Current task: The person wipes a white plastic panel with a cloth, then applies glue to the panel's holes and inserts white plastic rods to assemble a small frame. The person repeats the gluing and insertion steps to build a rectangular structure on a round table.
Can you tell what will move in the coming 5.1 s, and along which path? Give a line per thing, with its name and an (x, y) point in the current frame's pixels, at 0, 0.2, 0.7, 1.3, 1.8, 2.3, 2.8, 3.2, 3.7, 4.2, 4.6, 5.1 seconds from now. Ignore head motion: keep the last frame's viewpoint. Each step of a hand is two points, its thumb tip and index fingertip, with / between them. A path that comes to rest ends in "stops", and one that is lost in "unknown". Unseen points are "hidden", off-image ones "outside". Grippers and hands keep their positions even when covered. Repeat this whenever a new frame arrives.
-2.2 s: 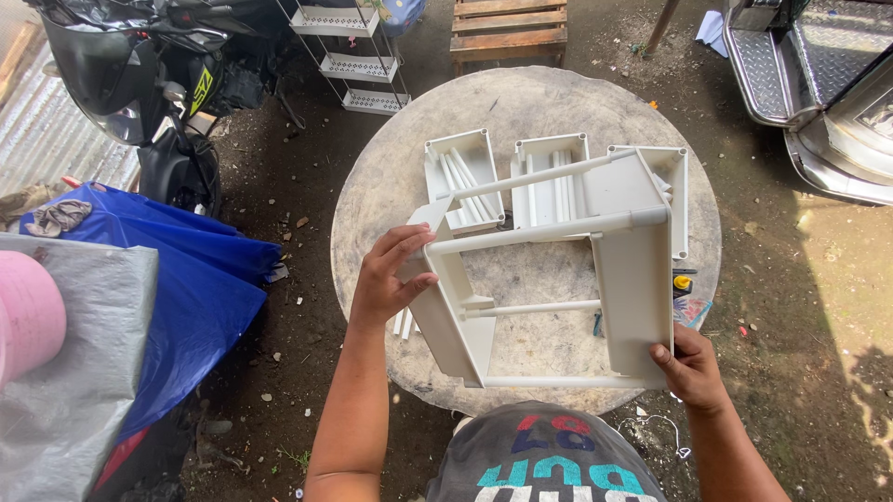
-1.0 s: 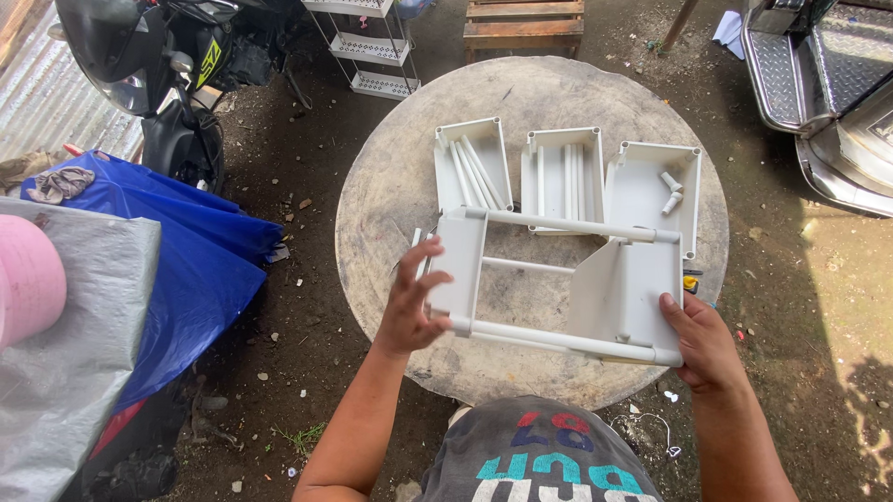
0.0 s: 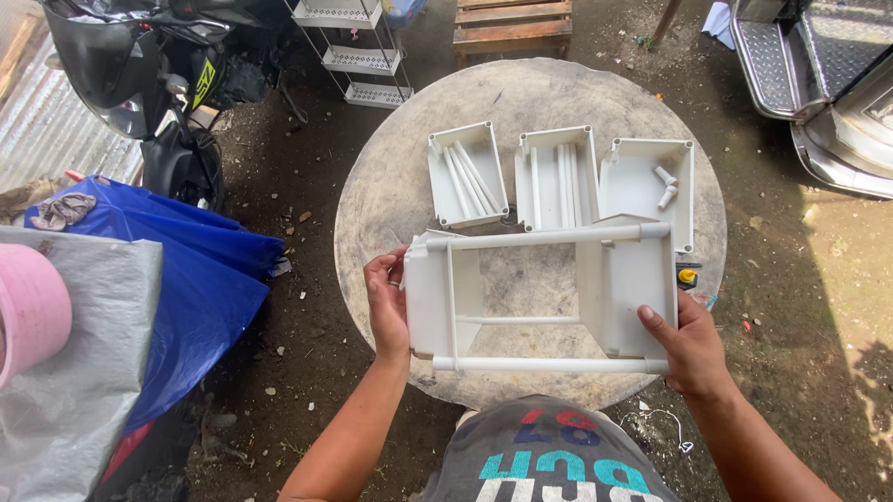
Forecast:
white plastic rack of trays and rods: (541, 296) (539, 284) (545, 286) (551, 299) (537, 327) (538, 317) (545, 260) (531, 283) (540, 277) (533, 273) (537, 274) (548, 273)
white plastic rod: (457, 263) (457, 263) (457, 263) (457, 263) (457, 263) (457, 263) (457, 263) (457, 263) (457, 263) (457, 263) (320, 219) (280, 194)
left hand: (375, 285)/(394, 262) (419, 273)/(409, 242) (476, 298)/(455, 285) (496, 318)/(487, 306) (566, 421)/(562, 410) (569, 411)/(570, 400) (564, 336)/(554, 348) (587, 362)/(589, 337) (484, 366)/(475, 344) (437, 326)/(438, 315) (437, 323)/(441, 314) (435, 322)/(428, 301)
right hand: (643, 309)/(638, 293) (641, 323)/(633, 301) (692, 353)/(641, 313) (632, 297)/(629, 301) (544, 386)/(559, 373) (539, 376)/(556, 367) (592, 295)/(634, 262) (601, 305)/(616, 260) (607, 284)/(617, 253) (604, 289)/(617, 255) (616, 288)/(626, 265) (629, 288)/(637, 268)

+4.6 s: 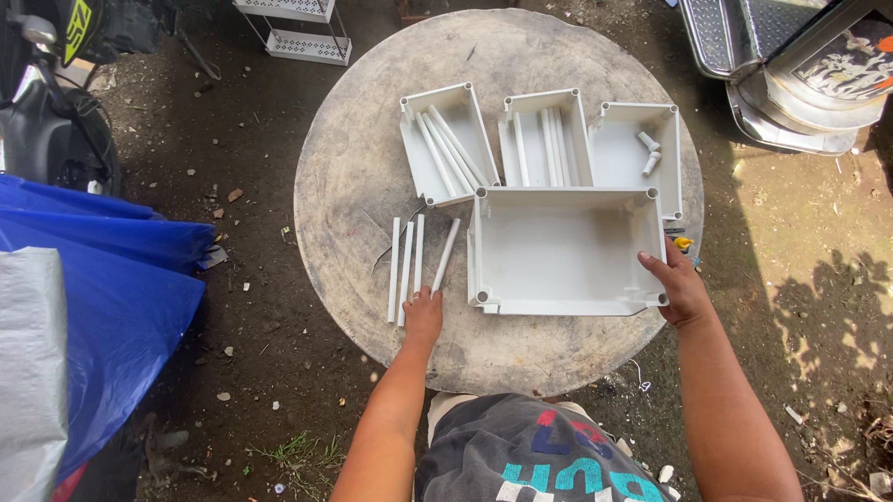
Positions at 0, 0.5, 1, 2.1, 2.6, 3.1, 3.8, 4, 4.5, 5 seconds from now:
white plastic rack of trays and rods: (567, 251) (581, 249) (584, 249) (598, 252) stops
white plastic rod: (445, 255) (458, 253) hidden outside outside (840, 328) (523, 238) (511, 222) (481, 209) (473, 210)
black bottle with yellow nozzle: (681, 245) (681, 245) (681, 245) (685, 250) (735, 264) (757, 225) (626, 209) (610, 203) (555, 201) (548, 201)
left hand: (436, 301)/(439, 292) (439, 302)/(428, 281) (501, 306)/(497, 309) (586, 258)/(563, 267) (596, 259)/(573, 265) (520, 241)/(500, 245) (503, 239)/(494, 238) (507, 238)/(500, 230) (509, 236)/(500, 225) (512, 237)/(503, 232)
right hand: (642, 258)/(644, 231) (656, 256)/(655, 233) (646, 237)/(631, 216) (675, 252)/(697, 235) (727, 263)/(754, 250) (748, 238)/(784, 218) (623, 228)/(659, 197) (603, 222)/(638, 182) (557, 215)/(560, 180) (552, 214)/(540, 178)

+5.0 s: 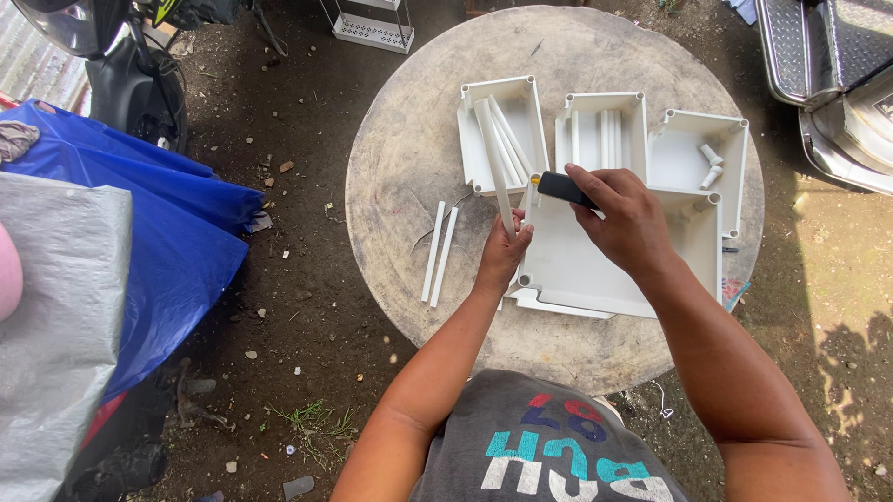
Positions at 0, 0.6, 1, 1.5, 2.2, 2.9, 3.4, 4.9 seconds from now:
black bottle with yellow nozzle: (572, 190) (573, 189) (580, 189) (599, 252) (583, 259) (582, 263) stops
right hand: (575, 205)/(567, 166) (575, 204)/(568, 164) (582, 204)/(580, 161) (605, 265)/(620, 209) (584, 274)/(596, 221) (581, 275)/(594, 223) stops

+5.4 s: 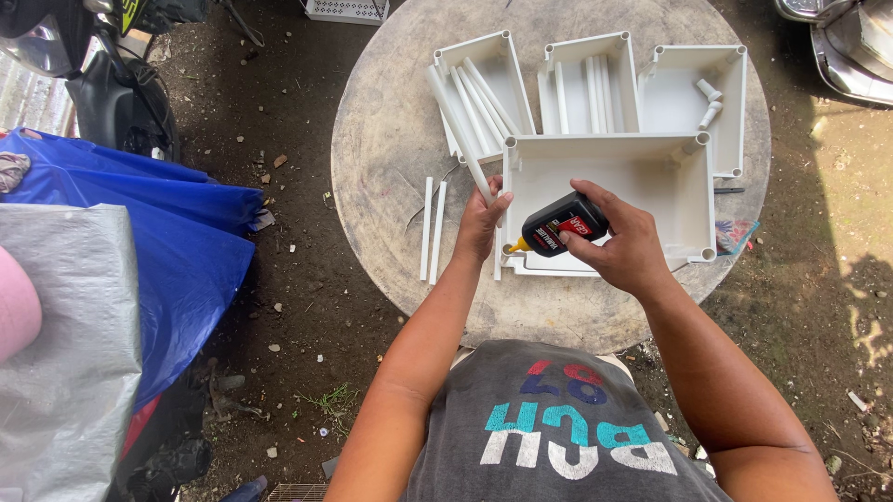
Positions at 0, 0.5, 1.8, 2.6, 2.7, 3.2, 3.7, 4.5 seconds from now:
black bottle with yellow nozzle: (564, 224) (564, 226) (805, 241) (781, 267) (784, 265) (780, 263) (779, 264) (813, 218)
right hand: (562, 236)/(574, 182) (565, 238)/(577, 182) (808, 254)/(855, 214) (784, 272)/(836, 243) (786, 271)/(841, 243) (781, 270)/(837, 238) (781, 271)/(835, 244) (814, 230)/(880, 202)

